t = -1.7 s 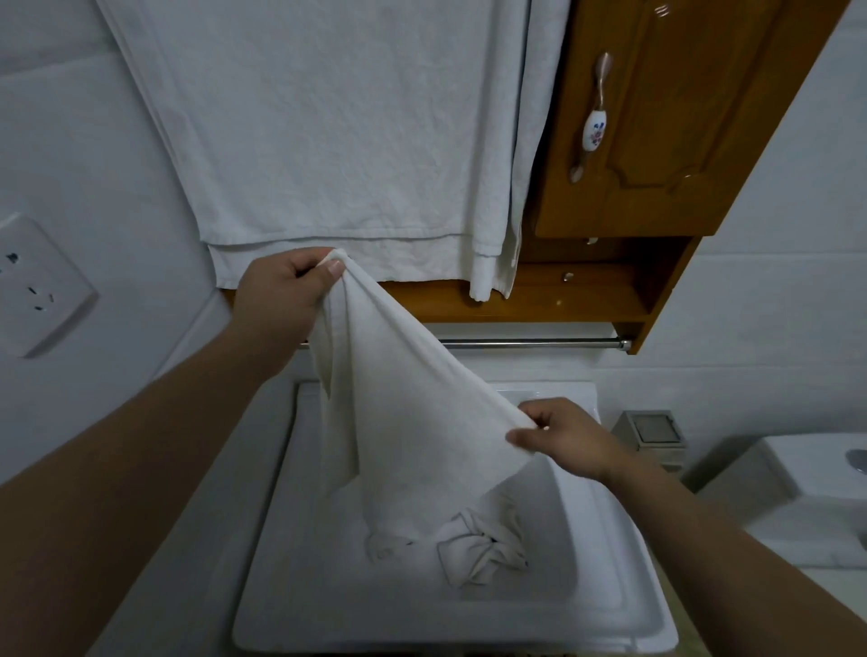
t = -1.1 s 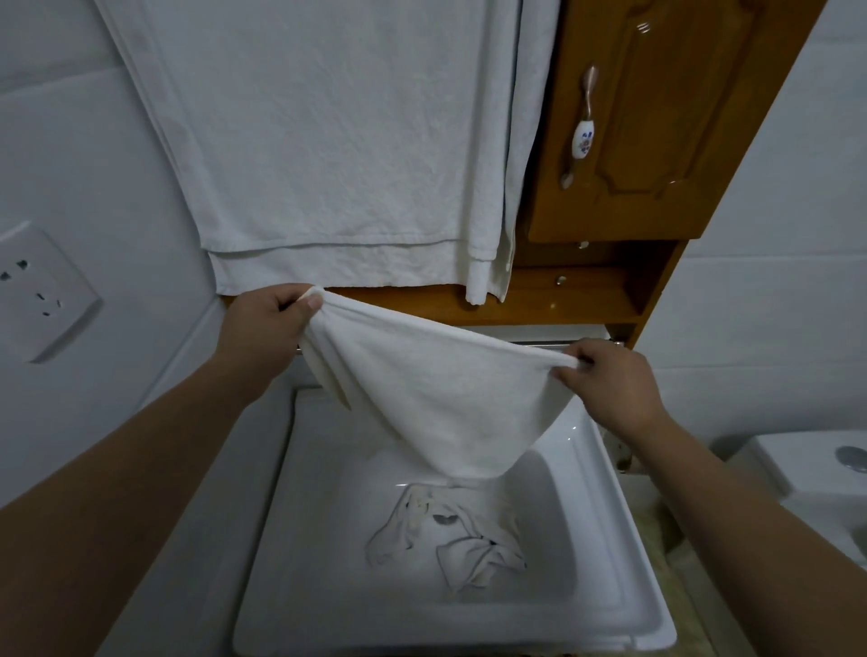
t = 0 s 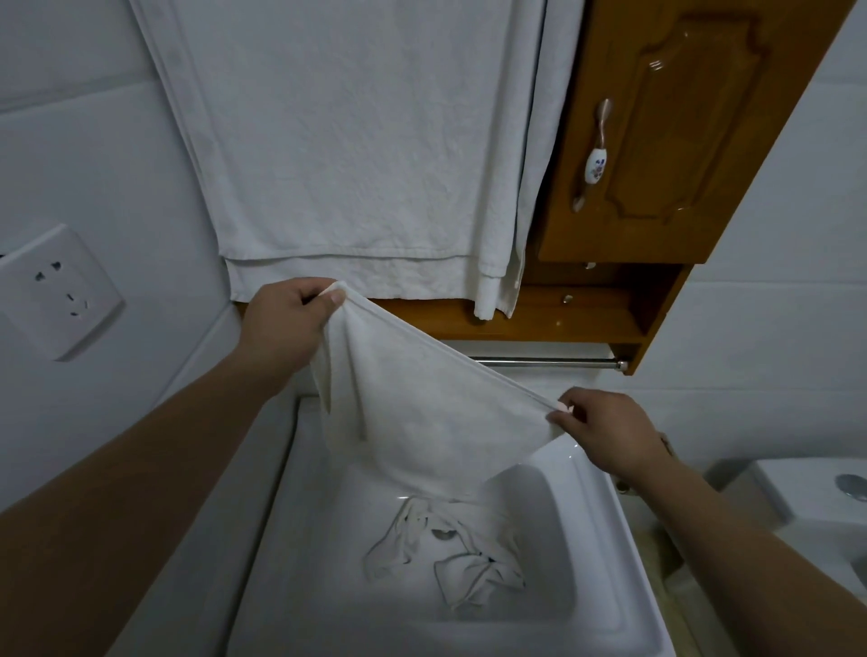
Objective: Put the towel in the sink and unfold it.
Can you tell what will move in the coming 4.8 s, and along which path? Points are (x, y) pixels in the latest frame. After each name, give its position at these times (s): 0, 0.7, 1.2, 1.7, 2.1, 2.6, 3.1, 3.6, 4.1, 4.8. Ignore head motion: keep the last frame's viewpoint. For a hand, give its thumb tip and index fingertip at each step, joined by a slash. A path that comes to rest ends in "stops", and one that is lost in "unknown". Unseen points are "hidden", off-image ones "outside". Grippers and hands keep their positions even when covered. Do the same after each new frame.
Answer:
white hand towel: (423, 400) (412, 418) (409, 414) (428, 418) (451, 410) (467, 462) (497, 392) (515, 418) (521, 413) (527, 431)
left hand: (336, 285)/(344, 283) (356, 276)/(363, 273) (365, 280)/(371, 276) (396, 284)/(401, 281) (463, 318)/(474, 315) (457, 333)/(432, 316) (466, 343)/(467, 336) (492, 398)/(490, 388) (497, 407)/(490, 389) (513, 433)/(501, 410)
right hand: (549, 411)/(560, 416) (530, 462)/(545, 478) (511, 464)/(546, 487) (523, 403)/(539, 435) (449, 340)/(438, 312) (458, 308)/(444, 317) (471, 265)/(470, 289) (485, 259)/(476, 262) (485, 267)/(475, 273) (486, 285)/(473, 292)

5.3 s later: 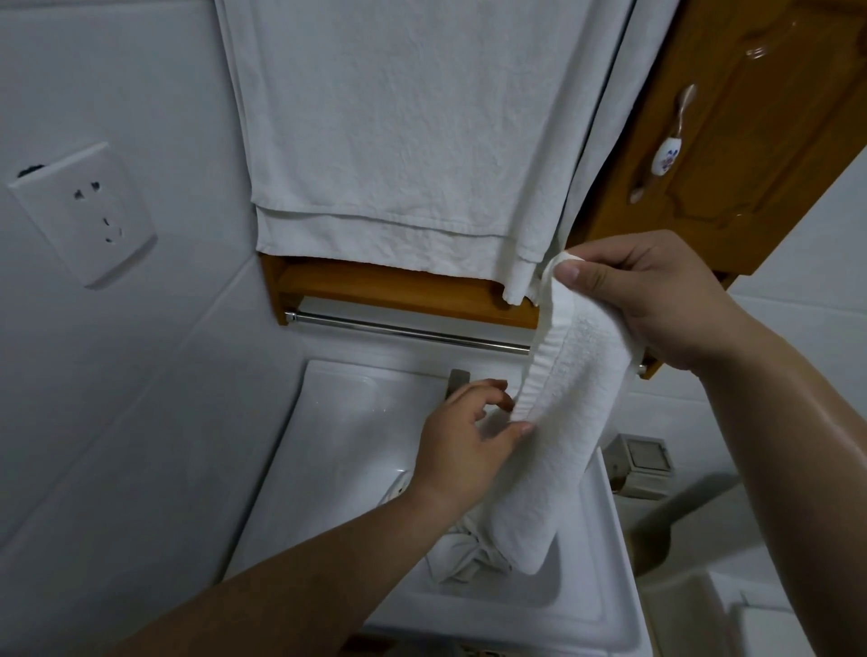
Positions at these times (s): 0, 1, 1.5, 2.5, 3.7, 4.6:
white hand towel: (562, 413) (578, 397) (580, 402) (578, 406) (585, 401) (588, 395)
left hand: (529, 421)/(518, 407) (515, 452)/(494, 414) (528, 479)/(512, 448) (499, 480)/(482, 468) (487, 446)/(488, 445) (509, 449)/(506, 450)
right hand: (563, 260)/(543, 267) (596, 243)/(571, 250) (593, 247)/(565, 251) (619, 270)/(595, 279) (611, 264)/(577, 268) (605, 258)/(578, 261)

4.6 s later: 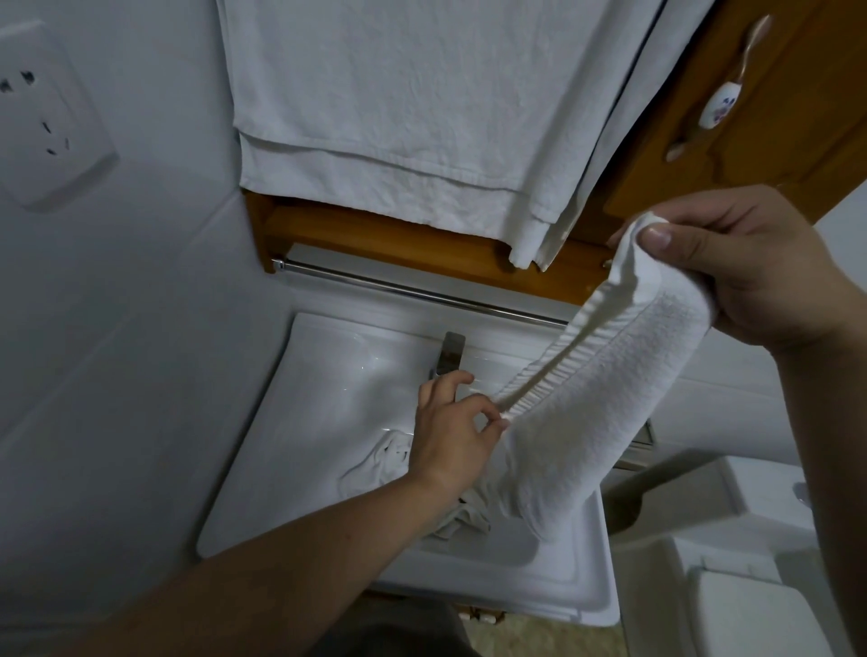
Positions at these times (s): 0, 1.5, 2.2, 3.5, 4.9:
white hand towel: (603, 373) (599, 363) (542, 385) (433, 401) (431, 438)
left hand: (505, 420)/(502, 421) (494, 428)/(488, 427) (410, 354)/(422, 345) (449, 331)/(451, 329) (427, 348)/(439, 352)
right hand: (659, 215)/(621, 218) (650, 222)/(630, 237) (677, 281)/(666, 292) (464, 330)/(455, 323) (432, 392)/(436, 360)

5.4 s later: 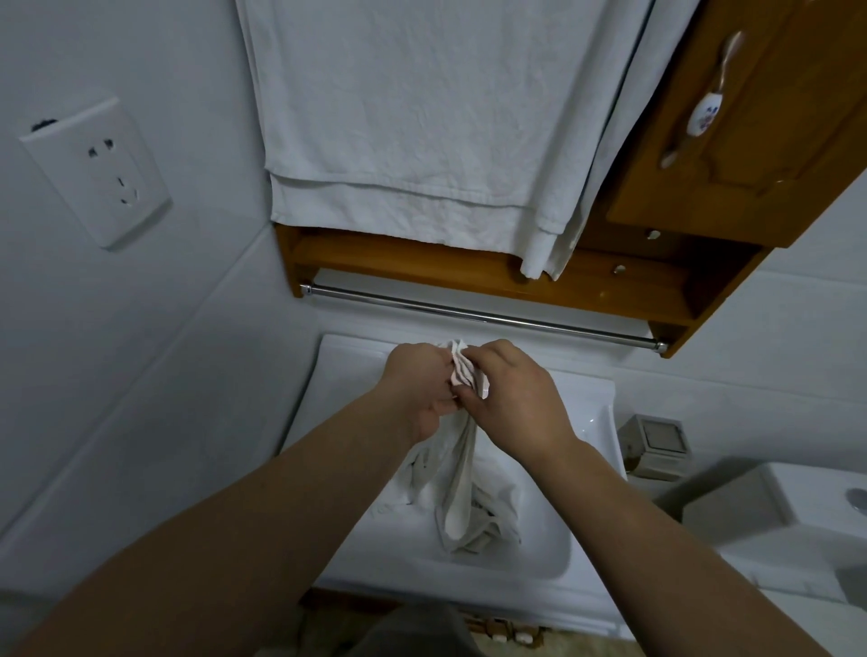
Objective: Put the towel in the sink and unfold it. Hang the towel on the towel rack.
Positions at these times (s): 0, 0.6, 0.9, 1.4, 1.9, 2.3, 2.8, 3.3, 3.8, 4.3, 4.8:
white hand towel: (458, 447) (482, 433) (482, 426) (474, 444) (479, 414) (459, 396) (466, 390) (479, 412) (502, 392) (574, 423) (602, 424)
left hand: (450, 362)/(461, 359) (411, 371)/(409, 354) (453, 401)/(441, 350) (442, 374)/(442, 367) (443, 366)/(447, 366) (441, 327)/(455, 311) (428, 325)/(432, 327) (439, 343)/(449, 338) (477, 327)/(491, 325) (537, 349)/(556, 344) (559, 351)/(563, 359)
right hand: (459, 382)/(461, 357) (521, 358)/(506, 353) (524, 369)/(504, 367) (531, 373)/(520, 362) (536, 352)/(522, 347) (541, 322)/(534, 310) (525, 340)/(513, 331) (549, 343)/(536, 335) (598, 361)/(586, 349) (675, 374)/(677, 353) (688, 359)/(689, 348)

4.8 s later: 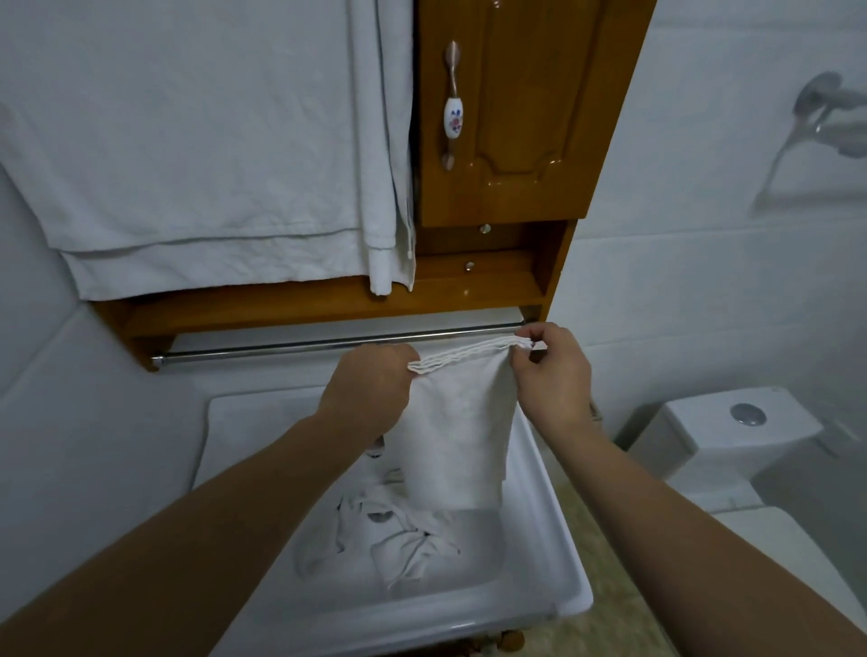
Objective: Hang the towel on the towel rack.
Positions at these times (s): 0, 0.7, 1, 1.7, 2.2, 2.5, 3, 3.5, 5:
white hand towel: (458, 423) (482, 354) (484, 351) (470, 362) (463, 360) (454, 364) (454, 372) (448, 365) (446, 368)
left hand: (401, 363)/(409, 369) (440, 316)/(446, 313) (442, 336)/(451, 323) (457, 321)/(435, 317) (429, 322)/(411, 346) (421, 323)/(410, 345) (421, 323)/(412, 346) (390, 336)/(405, 323) (394, 343)/(363, 345)
right hand: (520, 339)/(518, 329) (534, 311)/(536, 304) (526, 310)/(529, 304) (485, 328)/(496, 319) (490, 319)/(485, 329) (455, 331)/(469, 330) (445, 315)/(450, 326) (443, 314)/(460, 336) (444, 313)/(456, 326)

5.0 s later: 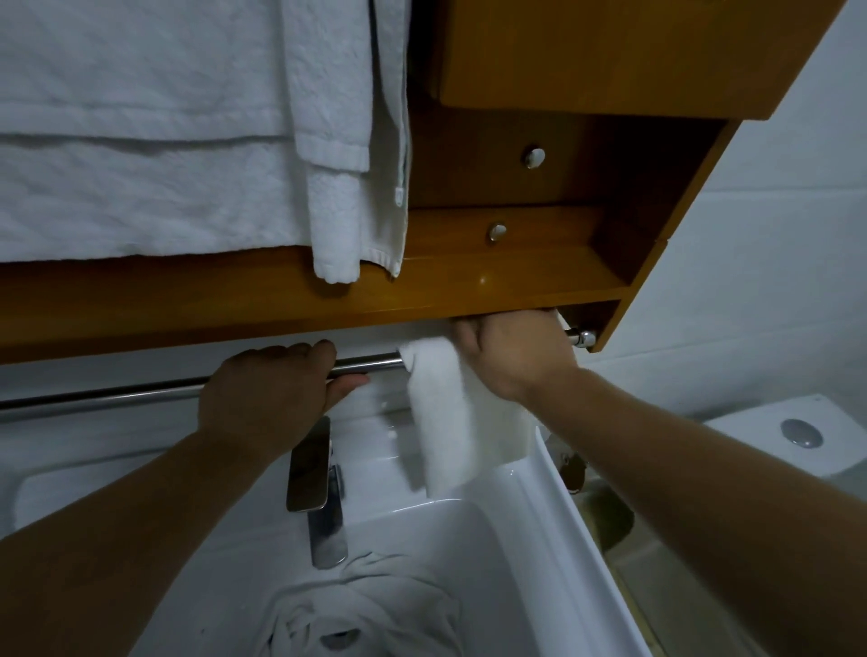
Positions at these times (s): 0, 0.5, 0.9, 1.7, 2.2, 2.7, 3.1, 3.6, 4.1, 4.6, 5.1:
white hand towel: (458, 413) (468, 425) (438, 414) (457, 382) (493, 408) (486, 433) (452, 398) (477, 413) (491, 385) stops
crumpled white towel: (373, 607) (373, 607) (373, 607) (373, 607) (373, 607) (373, 607) (373, 607) (373, 607) (373, 607) (352, 646) (356, 645)
left hand: (363, 372)/(305, 378) (363, 374)/(308, 378) (362, 374)/(306, 379) (361, 373)/(318, 371) (362, 370)/(315, 374) (362, 370)/(311, 377) (364, 373)/(310, 379) (355, 397)/(329, 351) (280, 601)/(271, 569) outside/(281, 608) outside/(294, 612)
right hand: (453, 317)/(470, 338) (396, 326)/(435, 363) (421, 363)/(439, 348) (474, 345)/(495, 340) (496, 307)/(521, 340) (374, 340)/(428, 369) (442, 348)/(469, 347) (468, 335)/(494, 340) (413, 503)/(411, 482) (374, 637)/(381, 589) (378, 621)/(385, 615)

